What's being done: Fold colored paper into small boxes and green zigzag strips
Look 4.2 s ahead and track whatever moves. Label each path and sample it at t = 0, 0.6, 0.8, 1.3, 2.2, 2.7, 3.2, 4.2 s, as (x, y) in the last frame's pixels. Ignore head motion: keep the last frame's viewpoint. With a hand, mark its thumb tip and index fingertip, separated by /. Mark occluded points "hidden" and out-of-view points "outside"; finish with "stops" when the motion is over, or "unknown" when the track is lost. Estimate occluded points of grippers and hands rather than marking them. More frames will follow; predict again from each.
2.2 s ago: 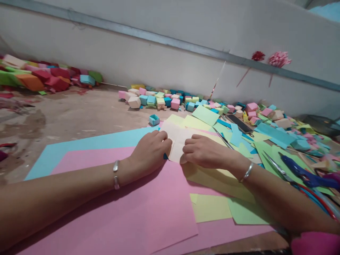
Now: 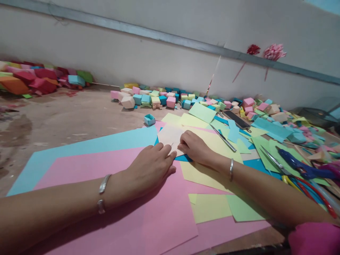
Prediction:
peach paper sheet: (171, 140) (173, 139) (173, 138) (174, 140) (179, 138) (176, 140) stops
left hand: (172, 167)/(172, 160) (172, 167)/(170, 161) (178, 170)/(176, 160) (171, 171)/(165, 174) (165, 157)/(166, 159) (170, 162)/(165, 165) (159, 166)/(160, 172) (163, 160)/(162, 166)
right hand: (180, 145)/(183, 146) (188, 153)/(189, 147) (191, 152)/(191, 148) (190, 152)/(190, 149) (195, 135)/(188, 134) (185, 150)/(185, 156) (185, 149)/(189, 153) (182, 144)/(186, 146)

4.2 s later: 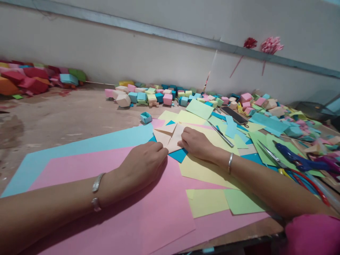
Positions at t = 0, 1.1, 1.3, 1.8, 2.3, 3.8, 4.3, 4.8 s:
left hand: (160, 158)/(159, 164) (166, 158)/(166, 160) (166, 158)/(165, 160) (165, 159)/(163, 162) (167, 160)/(162, 162) (160, 162)/(162, 166) (160, 165)/(158, 171) (162, 162)/(163, 166)
right hand: (179, 142)/(184, 143) (179, 140)/(183, 143) (175, 143)/(182, 141) (190, 143)/(195, 134) (196, 130)/(186, 125) (178, 142)/(185, 145) (179, 139)/(185, 142) (178, 142)/(185, 143)

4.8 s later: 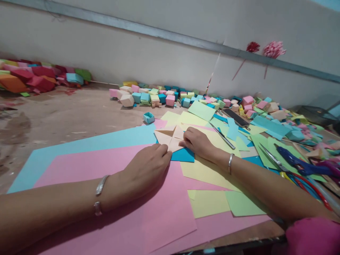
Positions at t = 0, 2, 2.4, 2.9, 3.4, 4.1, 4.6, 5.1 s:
peach paper sheet: (171, 139) (171, 138) (173, 136) (173, 138) (172, 139) (171, 138) (171, 137) (172, 130)
left hand: (164, 162)/(165, 165) (168, 159)/(163, 163) (166, 150)/(163, 154) (165, 142)/(165, 148) (166, 138)/(166, 138) (164, 136)/(165, 128) (166, 138)/(168, 124) (168, 129)/(167, 132)

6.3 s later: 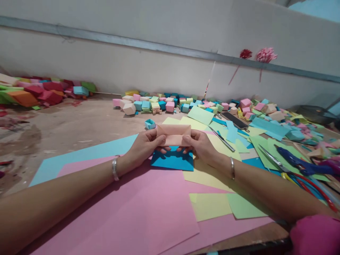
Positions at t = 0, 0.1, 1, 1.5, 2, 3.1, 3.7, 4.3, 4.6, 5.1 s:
peach paper sheet: (173, 135) (173, 135) (173, 137) (170, 138) (169, 137) (174, 143) (171, 153) (169, 157) (169, 158) (167, 173)
left hand: (171, 138)/(169, 138) (170, 138)/(168, 140) (162, 134)/(167, 128) (169, 139)/(168, 140) (169, 143)/(174, 139) (172, 150)/(177, 145) (173, 152)/(169, 156) (173, 145)/(168, 152) stops
right hand: (181, 137)/(182, 138) (181, 137)/(181, 138) (190, 141)/(185, 141) (183, 153)/(172, 156) (187, 142)/(182, 138) (181, 146)/(178, 149) (180, 153)/(177, 156) (173, 151)/(175, 150) (174, 150)/(177, 154) (175, 149)/(176, 154)

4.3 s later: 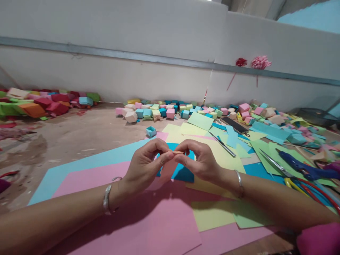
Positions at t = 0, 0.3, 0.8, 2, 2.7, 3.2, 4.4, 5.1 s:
peach paper sheet: (170, 164) (170, 165) (169, 180) (188, 122) (171, 145) (174, 152) stops
left hand: (174, 152)/(169, 158) (174, 153)/(171, 157) (175, 152)/(171, 158) (173, 154)/(164, 155) (173, 152)/(173, 156) (173, 156)/(175, 159) (163, 159)/(173, 158) (165, 158)/(175, 157)
right hand: (174, 157)/(176, 156) (175, 157)/(178, 161) (175, 156)/(177, 161) (190, 135)/(194, 137) (179, 153)/(182, 150) (180, 153)/(182, 153) (180, 149)/(177, 153) (182, 147)/(179, 150)

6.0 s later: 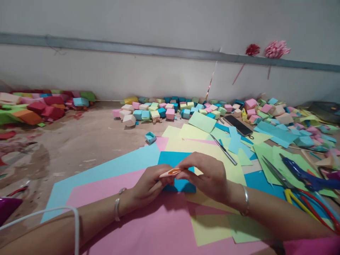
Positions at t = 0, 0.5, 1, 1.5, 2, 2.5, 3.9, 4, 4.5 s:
peach paper sheet: (171, 174) (172, 176) (166, 204) (171, 182) (177, 164) (174, 158) (176, 165) (176, 167) (174, 167)
left hand: (171, 175)/(173, 184) (175, 178)/(172, 193) (174, 170)/(166, 180) (178, 174)/(174, 159) (177, 181)/(174, 169) (163, 164)/(168, 164) (165, 174)/(170, 176) (163, 178)/(167, 182) (170, 191)/(173, 183)
right hand: (178, 174)/(180, 172) (179, 169)/(180, 180) (177, 173)/(189, 183) (178, 163)/(178, 162) (186, 151)/(184, 151) (180, 155)/(182, 159) (188, 162)/(192, 172) (190, 165)/(192, 175) (184, 179)/(176, 168)

